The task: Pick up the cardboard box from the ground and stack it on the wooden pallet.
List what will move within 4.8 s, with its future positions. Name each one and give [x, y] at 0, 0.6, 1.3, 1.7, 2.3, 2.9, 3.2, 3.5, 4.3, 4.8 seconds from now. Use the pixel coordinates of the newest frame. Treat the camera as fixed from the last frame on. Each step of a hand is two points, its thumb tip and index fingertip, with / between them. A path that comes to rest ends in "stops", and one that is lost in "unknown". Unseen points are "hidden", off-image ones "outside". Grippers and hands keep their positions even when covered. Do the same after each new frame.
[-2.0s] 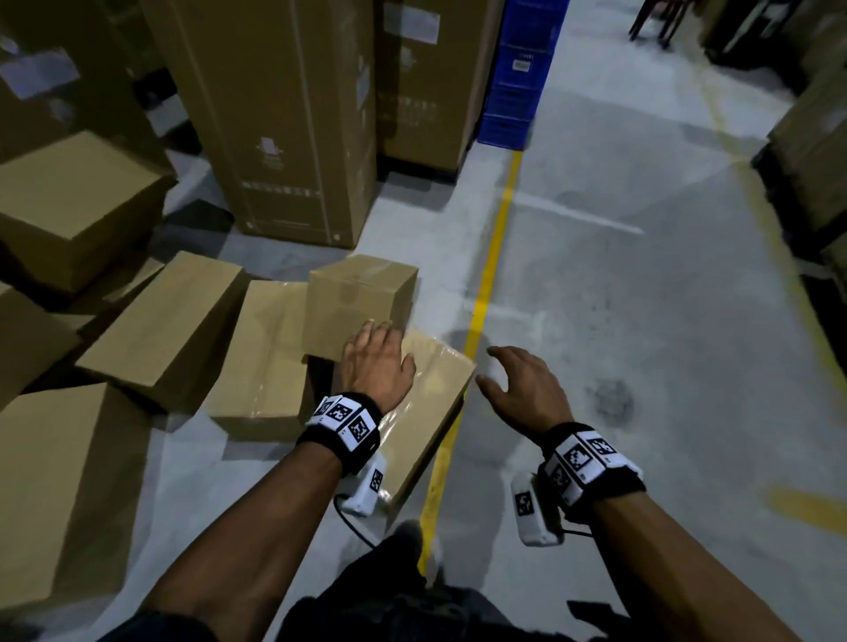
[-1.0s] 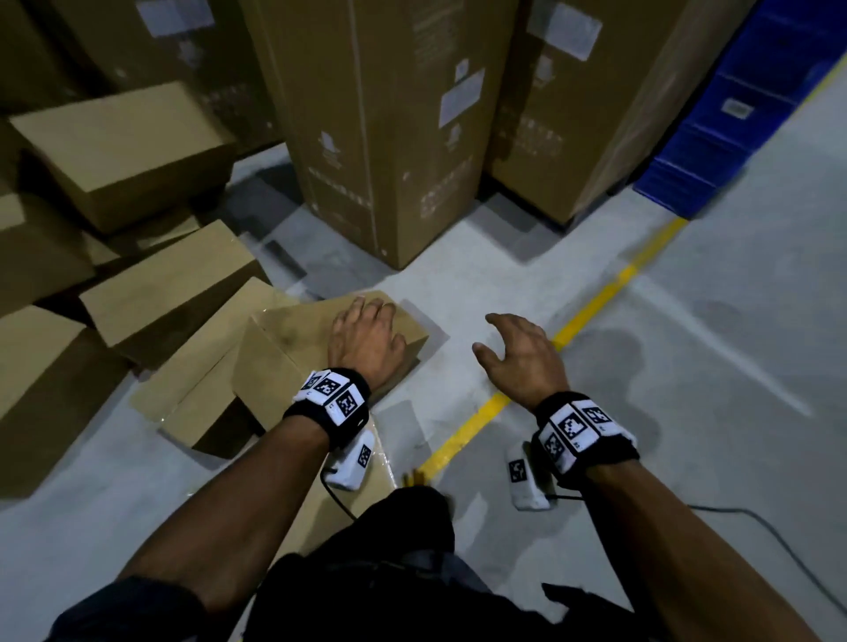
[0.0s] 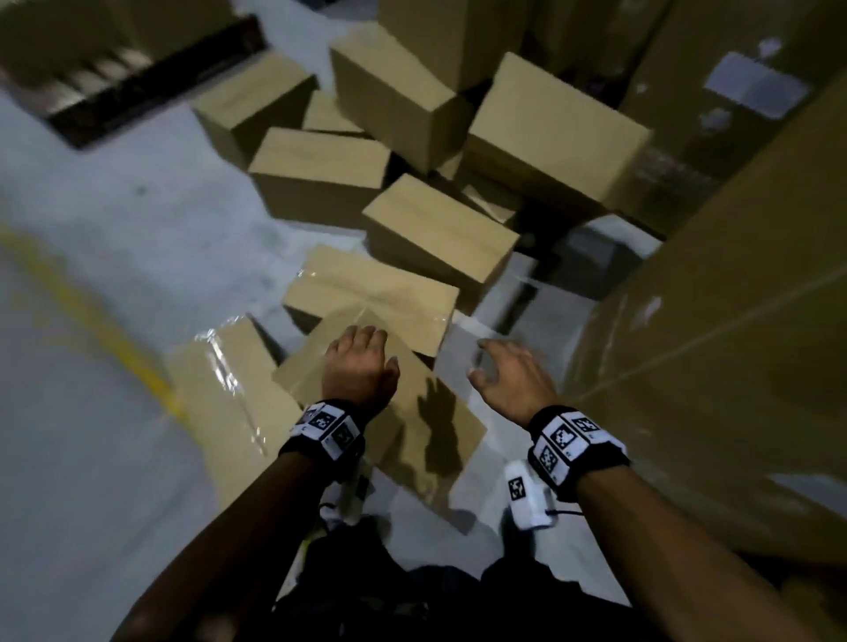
long taped cardboard box: [393, 408] [393, 408] [382, 402] [391, 398] [366, 397] [111, 499] outside outside outside outside
left hand: [396, 365]/[379, 349] [400, 441]/[363, 431] [391, 436]/[349, 450] [395, 434]/[350, 447] [352, 487]/[210, 522] outside outside outside outside outside
right hand: [470, 370]/[481, 340] [470, 392]/[469, 346] [419, 397]/[419, 351] [424, 400]/[427, 350] [448, 409]/[458, 284] [248, 505]/[234, 339] outside outside outside outside

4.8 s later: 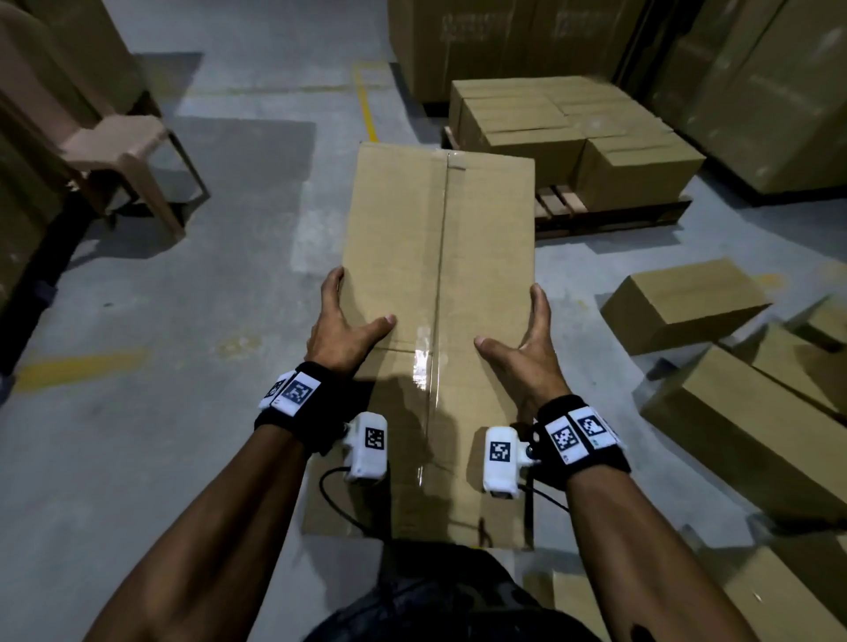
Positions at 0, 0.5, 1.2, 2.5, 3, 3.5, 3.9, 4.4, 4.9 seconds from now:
long taped cardboard box: [434, 342] [450, 247] [495, 202] [547, 174] [534, 187] [528, 206] [531, 213] [539, 217] [539, 217]
left hand: [392, 315]/[340, 266] [408, 173]/[381, 145] [475, 100]/[467, 87] [552, 80]/[551, 73] [552, 109]/[548, 109] [540, 138]/[541, 131] [542, 144]/[541, 140] [545, 149]/[549, 141] [544, 151]/[549, 142]
right hand: [479, 340]/[534, 283] [462, 200]/[510, 171] [504, 128]/[547, 122] [568, 89]/[600, 96] [564, 123]/[591, 132] [547, 141]/[572, 150] [546, 163]/[569, 162] [551, 166]/[574, 169] [553, 166]/[575, 165]

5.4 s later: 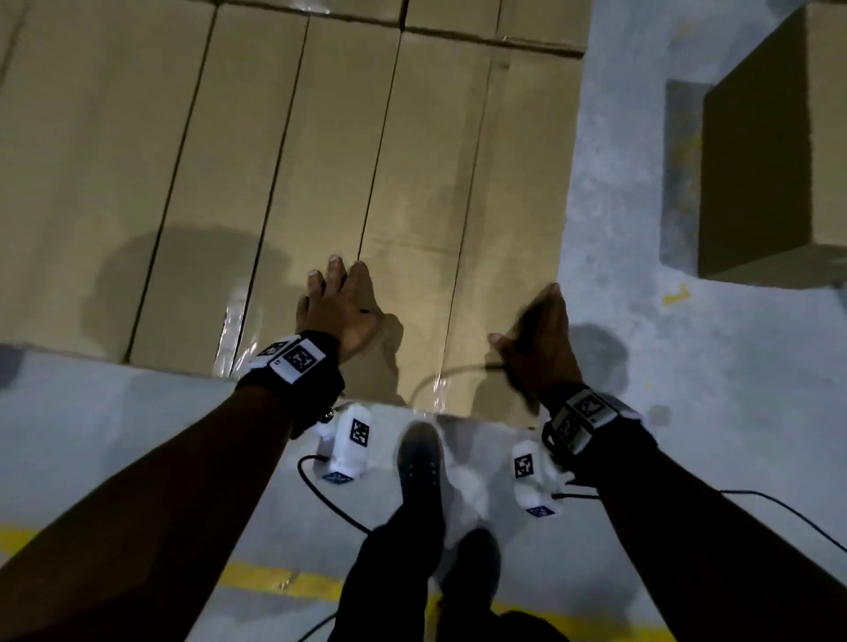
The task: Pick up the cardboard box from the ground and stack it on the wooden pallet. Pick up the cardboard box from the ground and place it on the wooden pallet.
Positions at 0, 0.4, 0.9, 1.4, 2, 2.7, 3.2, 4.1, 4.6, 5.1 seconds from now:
left hand: [371, 310]/[353, 260] [341, 400]/[345, 331] [321, 389]/[343, 332] [341, 478]/[329, 430] unknown
right hand: [492, 335]/[552, 286] [479, 398]/[528, 342] [478, 417]/[520, 348] [529, 502]/[560, 445] unknown

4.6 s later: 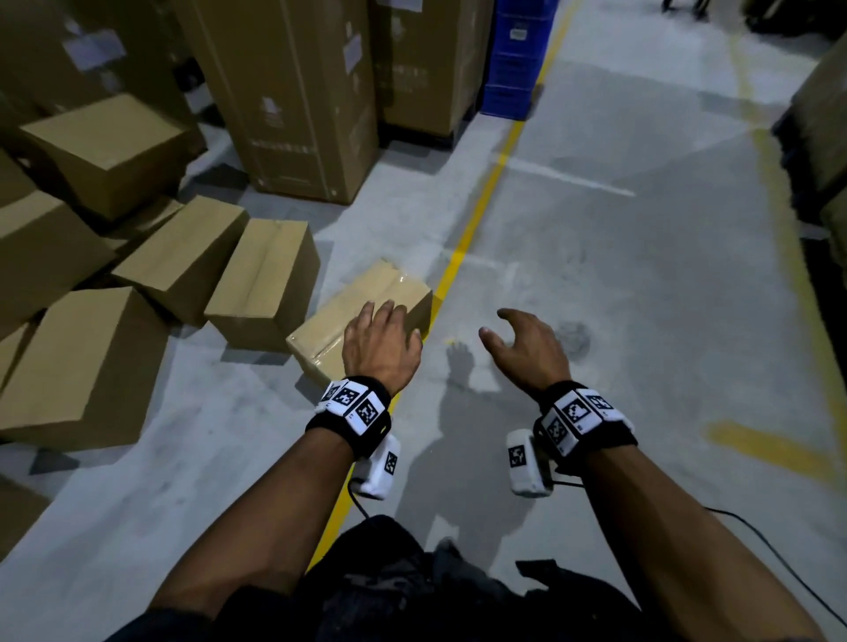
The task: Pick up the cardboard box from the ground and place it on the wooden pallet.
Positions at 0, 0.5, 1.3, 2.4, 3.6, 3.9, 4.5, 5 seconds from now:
cardboard box with shiny taped edges: [355, 318] [355, 318] [355, 318] [355, 318] [360, 335] [360, 334] [359, 331] [335, 298]
left hand: [414, 330]/[401, 307] [450, 221]/[439, 209] [400, 132]/[383, 134] [336, 195]/[327, 220] [376, 317]/[380, 345] [374, 314]/[377, 344] [370, 311]/[380, 343] [364, 272]/[373, 301]
right hand: [486, 328]/[501, 310] [500, 208]/[510, 200] [430, 110]/[428, 108] [326, 166]/[302, 170] [356, 298]/[326, 304] [357, 301]/[325, 304] [357, 300]/[324, 302] [338, 253]/[293, 252]

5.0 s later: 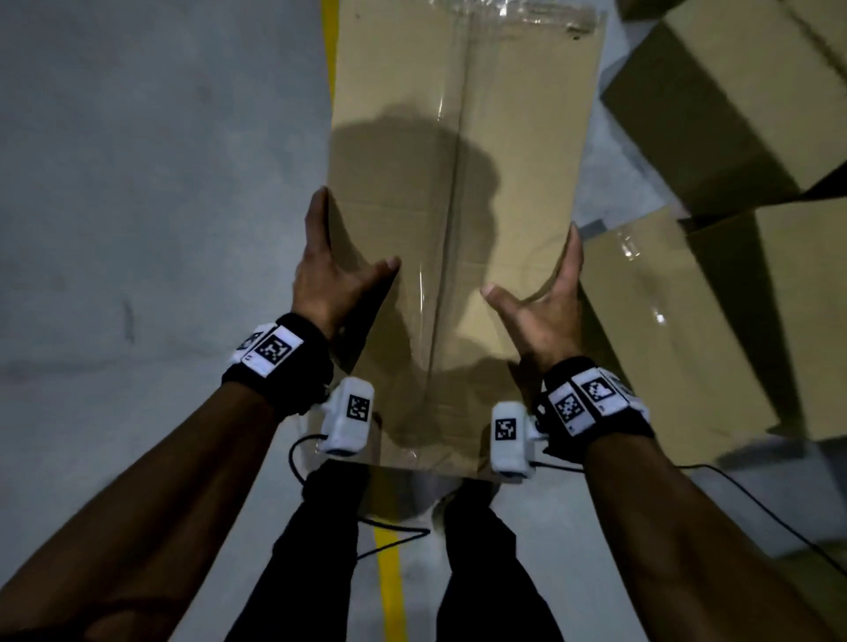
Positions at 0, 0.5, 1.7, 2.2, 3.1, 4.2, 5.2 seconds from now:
cardboard box with shiny taped edges: [447, 238] hidden hidden hidden outside outside outside
left hand: [389, 255]/[318, 187] outside unknown

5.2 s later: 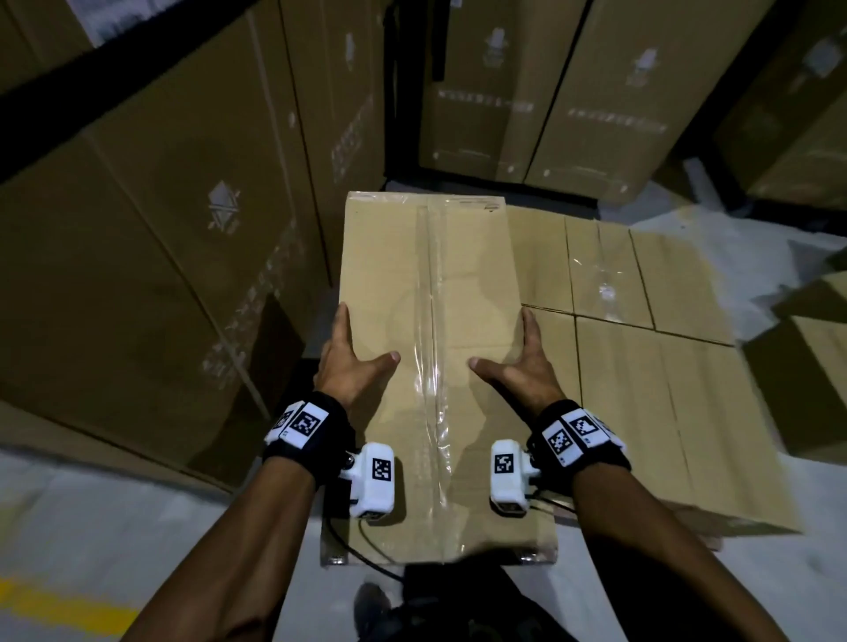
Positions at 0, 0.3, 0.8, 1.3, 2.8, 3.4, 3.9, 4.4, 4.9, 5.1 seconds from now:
cardboard box with shiny taped edges: [431, 371] [443, 343] [458, 278] [454, 266] [470, 235] [473, 228] [472, 225] [473, 219] [478, 199] [479, 194]
left hand: [399, 353]/[339, 302] [409, 326]/[359, 277] [428, 264]/[390, 227] [425, 252]/[395, 217] [451, 221]/[428, 202] [445, 244]/[435, 227] [446, 291]/[452, 260] [443, 279]/[452, 254] [455, 253]/[458, 231] [453, 251]/[458, 223]
right hand: [469, 360]/[527, 308] [480, 335]/[536, 294] [486, 274]/[532, 250] [481, 262]/[531, 242] [492, 229]/[523, 216] [491, 246]/[510, 230] [464, 295]/[473, 269] [470, 283]/[475, 263] [478, 259]/[482, 242] [479, 250]/[483, 234]

